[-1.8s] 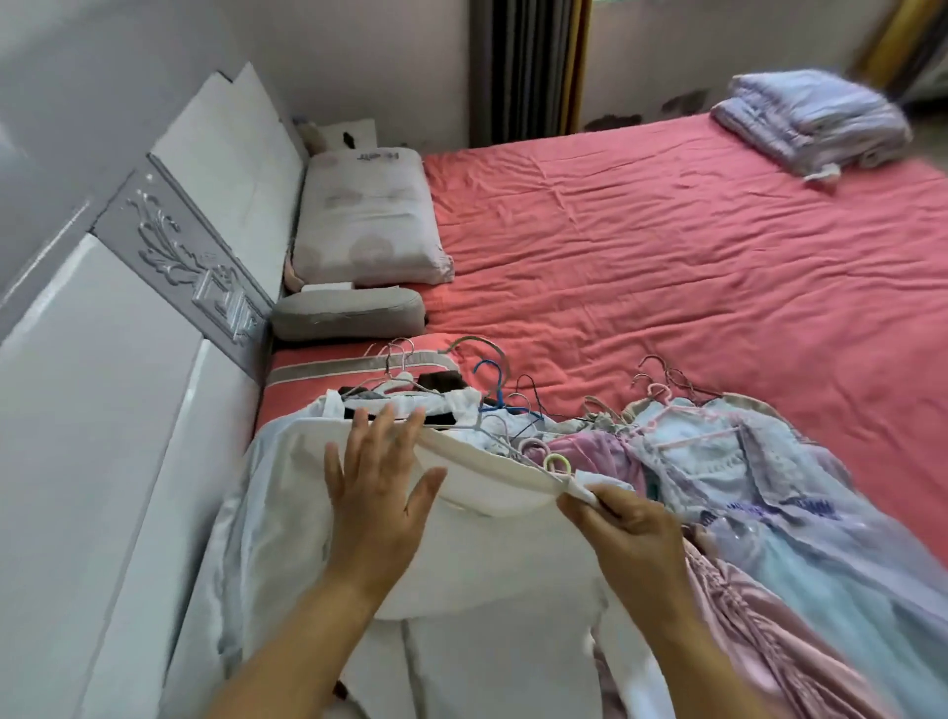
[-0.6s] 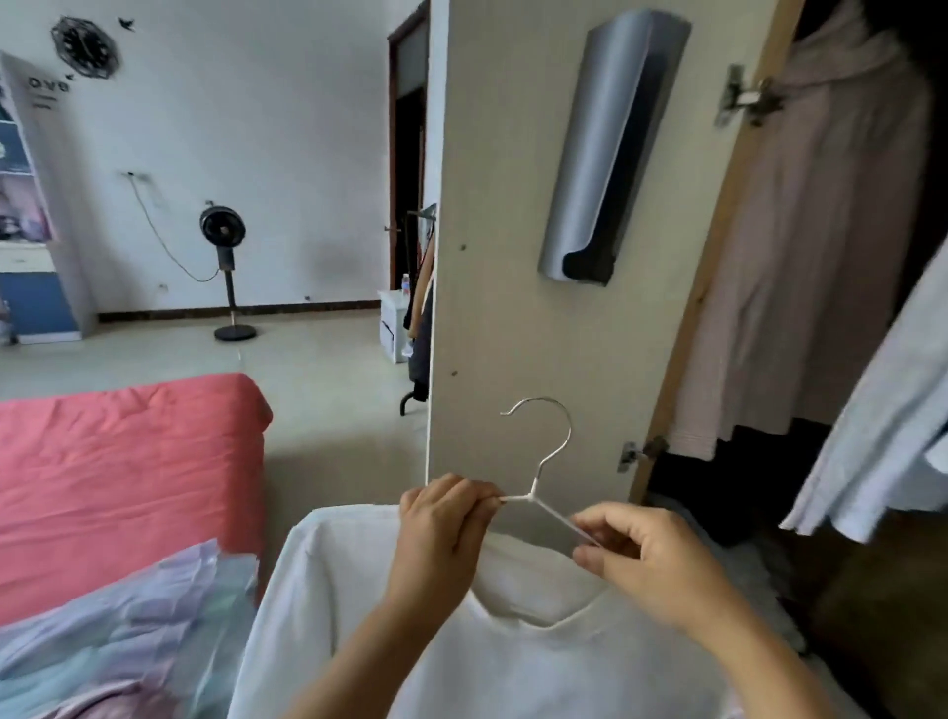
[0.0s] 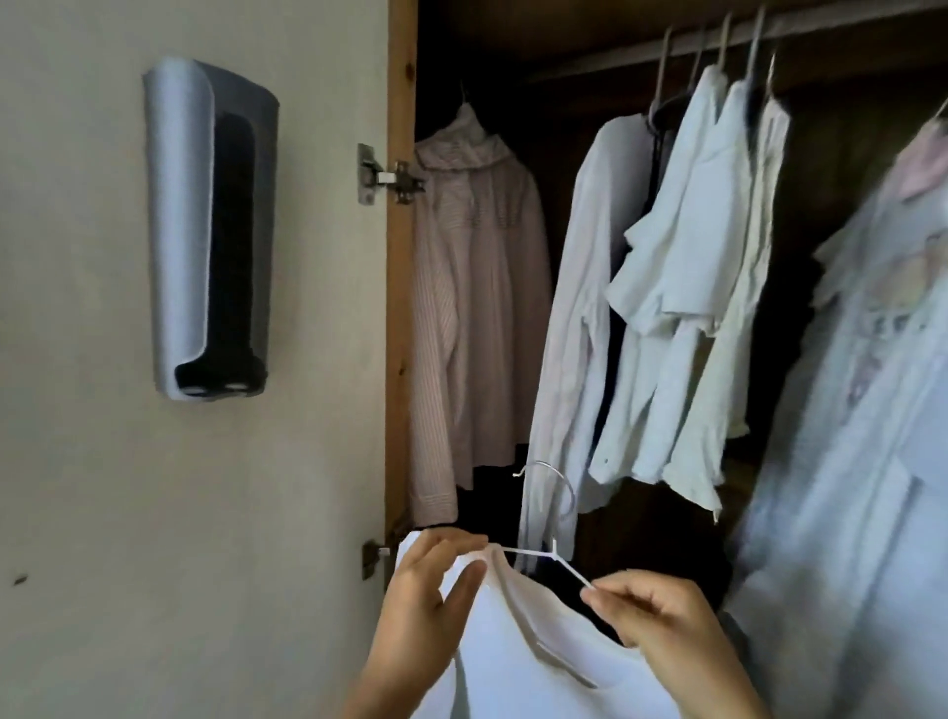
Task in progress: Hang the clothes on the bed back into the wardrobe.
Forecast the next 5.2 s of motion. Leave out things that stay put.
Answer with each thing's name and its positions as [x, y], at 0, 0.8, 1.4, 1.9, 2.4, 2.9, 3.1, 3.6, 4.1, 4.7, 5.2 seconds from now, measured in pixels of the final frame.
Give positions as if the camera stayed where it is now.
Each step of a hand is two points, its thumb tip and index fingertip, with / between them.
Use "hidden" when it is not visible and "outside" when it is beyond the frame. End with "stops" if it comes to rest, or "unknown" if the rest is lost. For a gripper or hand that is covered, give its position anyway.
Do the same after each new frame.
white sweatshirt on wire hanger: [518, 667] [452, 515] [439, 376] [511, 290] [556, 235] [586, 215] [595, 209] [598, 221] [589, 252] [590, 274] [590, 274]
white long-sleeved shirt on pink hanger: [578, 326] [578, 326] [578, 326] [578, 326] [637, 259] [672, 239] [670, 233] [636, 210] [634, 240] stops
left hand: [486, 558]/[498, 543] [459, 426]/[476, 416] [454, 304]/[461, 290] [494, 188]/[486, 199] [532, 144]/[524, 149] [558, 102]/[556, 113] [572, 87]/[569, 93] [594, 122]/[593, 129] [607, 172]/[587, 132] [511, 394]/[498, 368] outside
right hand: [582, 594]/[580, 612] [504, 389]/[501, 374] [457, 251]/[480, 245] [511, 179]/[521, 179] [610, 199]/[617, 122] [652, 177]/[707, 131] [649, 180]/[695, 139] [632, 158]/[667, 117] [631, 176]/[656, 137] [542, 315]/[551, 291] outside/[75, 702]

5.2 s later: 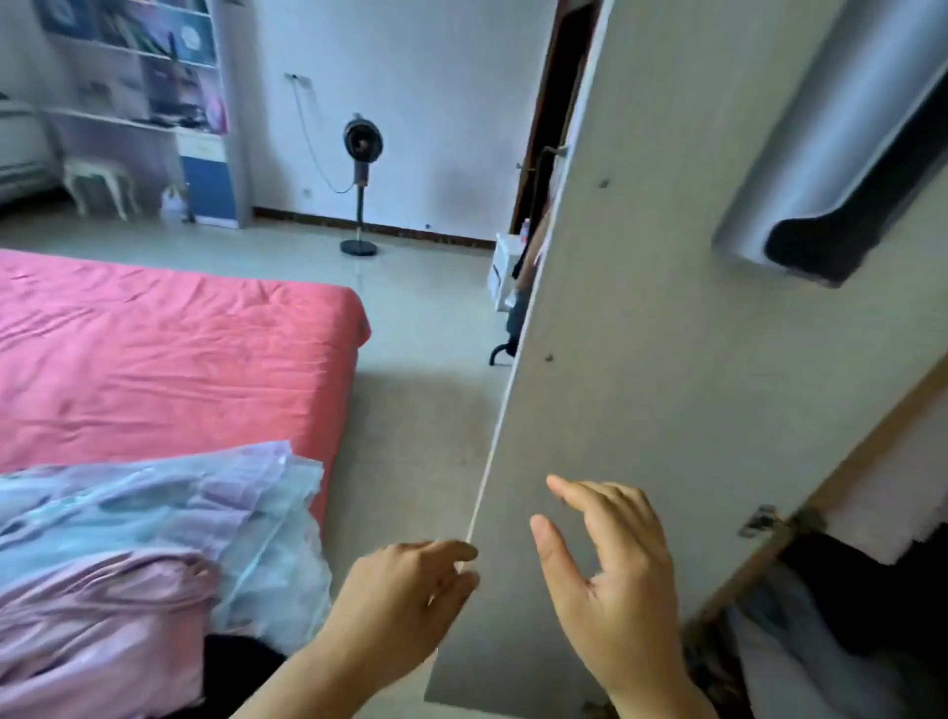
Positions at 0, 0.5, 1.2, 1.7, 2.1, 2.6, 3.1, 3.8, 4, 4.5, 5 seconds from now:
pink satin jacket on green hanger: [96, 630] [96, 630] [96, 630] outside outside outside [72, 635] [768, 674] [942, 702] outside outside
left hand: [474, 579]/[488, 538] outside outside outside outside outside outside [838, 507]/[847, 476] outside outside outside
right hand: [546, 511]/[553, 481] outside outside outside outside outside [42, 526]/[50, 436] outside outside outside outside

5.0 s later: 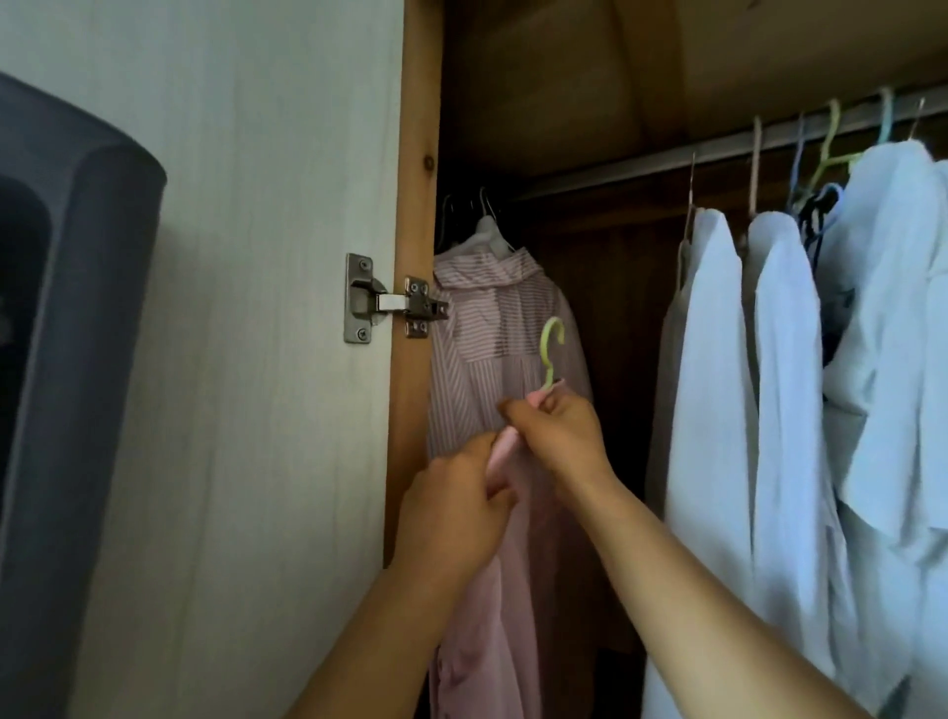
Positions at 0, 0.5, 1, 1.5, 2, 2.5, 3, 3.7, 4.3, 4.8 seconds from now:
pink satin jacket on green hanger: [496, 608] [536, 449] [519, 358] [515, 341] [495, 344] [500, 363] [515, 383] stops
left hand: [517, 477]/[514, 416] [528, 364]/[504, 347] [520, 264]/[503, 222] [514, 260]/[510, 208] [493, 260]/[500, 215] [512, 264]/[502, 216] [539, 410]/[520, 396] outside/[426, 679] unknown
right hand: [507, 403]/[522, 422] [523, 303]/[534, 321] [570, 290]/[590, 248] [576, 284]/[591, 250] [581, 291]/[592, 258] [564, 310]/[571, 279] [557, 374]/[552, 361] [474, 579]/[457, 551] unknown

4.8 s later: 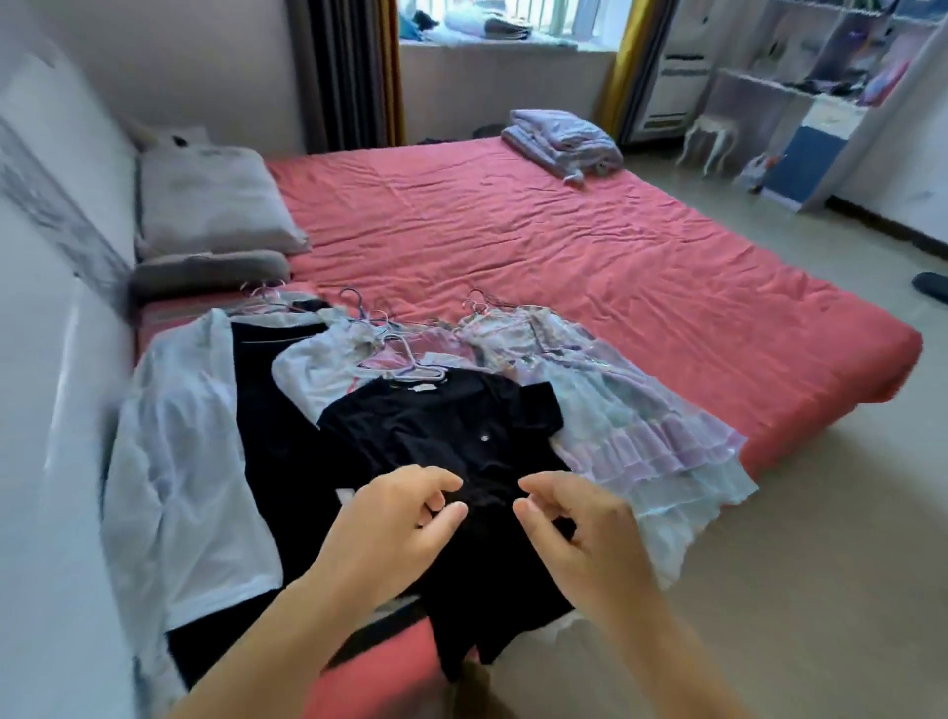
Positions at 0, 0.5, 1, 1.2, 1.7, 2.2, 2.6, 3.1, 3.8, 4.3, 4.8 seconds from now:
black T-shirt on pink hanger: [459, 474] [459, 474] [459, 474] [442, 461] [434, 417] [480, 419] [673, 602] hidden hidden hidden hidden
left hand: [468, 509]/[470, 486] [407, 384]/[406, 381] [398, 375]/[394, 377] [395, 376]/[391, 377] [396, 353]/[389, 343] [505, 324]/[487, 343] [821, 465]/[777, 479] unknown
right hand: [520, 498]/[511, 487] [450, 387]/[450, 386] [448, 376]/[450, 365] [463, 395]/[456, 378] [465, 354]/[461, 350] [588, 383]/[583, 370] outside unknown

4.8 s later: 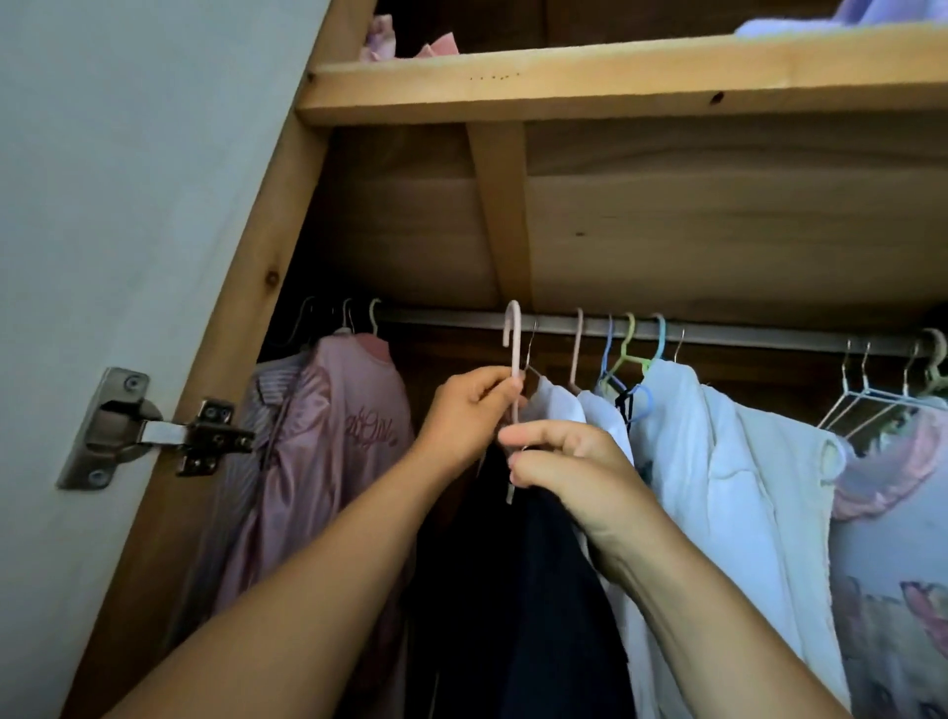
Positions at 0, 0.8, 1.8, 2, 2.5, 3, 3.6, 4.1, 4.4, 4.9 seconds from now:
white sweatshirt on wire hanger: [555, 408] [555, 408] [555, 408] [555, 408] [630, 495] [666, 478] [679, 507] stops
black T-shirt on pink hanger: [511, 608] [507, 509] [499, 506] [487, 507] [536, 508] [565, 506] [567, 518] [574, 533] [583, 583] [583, 583]
white long-sleeved shirt on pink hanger: [607, 430] [607, 430] [607, 430] [607, 430] [650, 436] [685, 480] [637, 444] stops
left hand: [513, 379]/[534, 382] [482, 401]/[491, 396] [466, 430]/[475, 428] [469, 429]/[479, 424] [537, 395]/[530, 364] [553, 418]/[543, 385] [541, 438]/[534, 407] [537, 465]/[534, 435] [534, 493]/[528, 461] outside
right hand: [510, 477]/[493, 437] [505, 394]/[505, 377] [507, 397]/[511, 392] [497, 399]/[501, 394] [584, 384]/[569, 372] [644, 402]/[629, 386] [566, 416]/[549, 393] [611, 418]/[600, 409] [582, 436]/[616, 392] outside

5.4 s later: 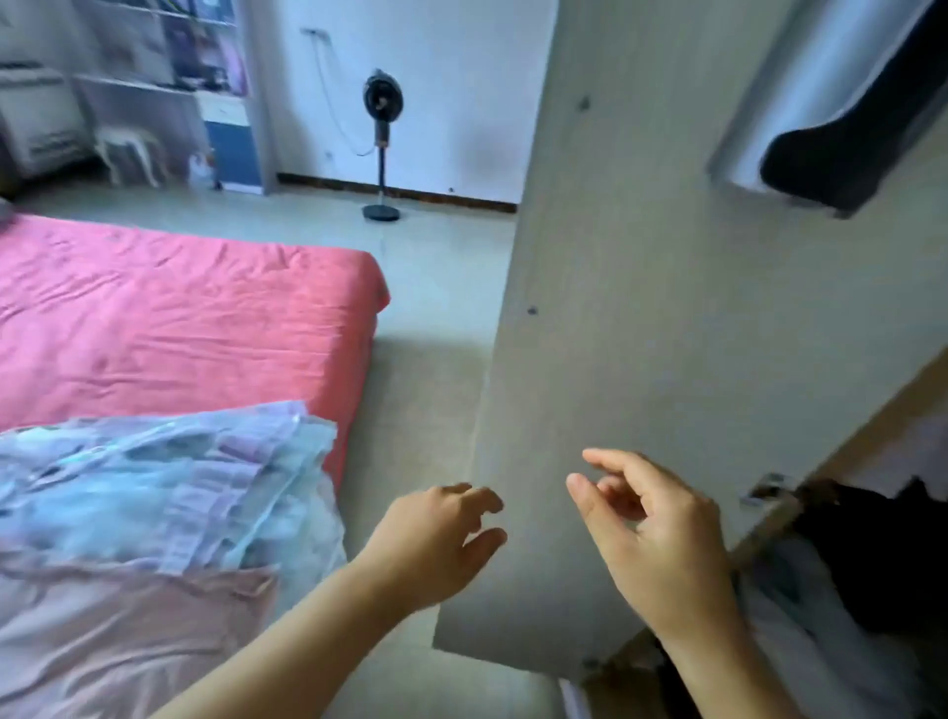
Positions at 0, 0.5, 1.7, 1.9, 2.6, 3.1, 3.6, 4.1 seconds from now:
pale pink top on purple hanger: [118, 630] [118, 630] outside outside outside [105, 650] outside outside
left hand: [508, 516]/[509, 488] outside outside outside outside outside [575, 640]/[602, 632] outside
right hand: [574, 479]/[574, 460] outside outside outside outside [117, 584]/[122, 525] outside unknown

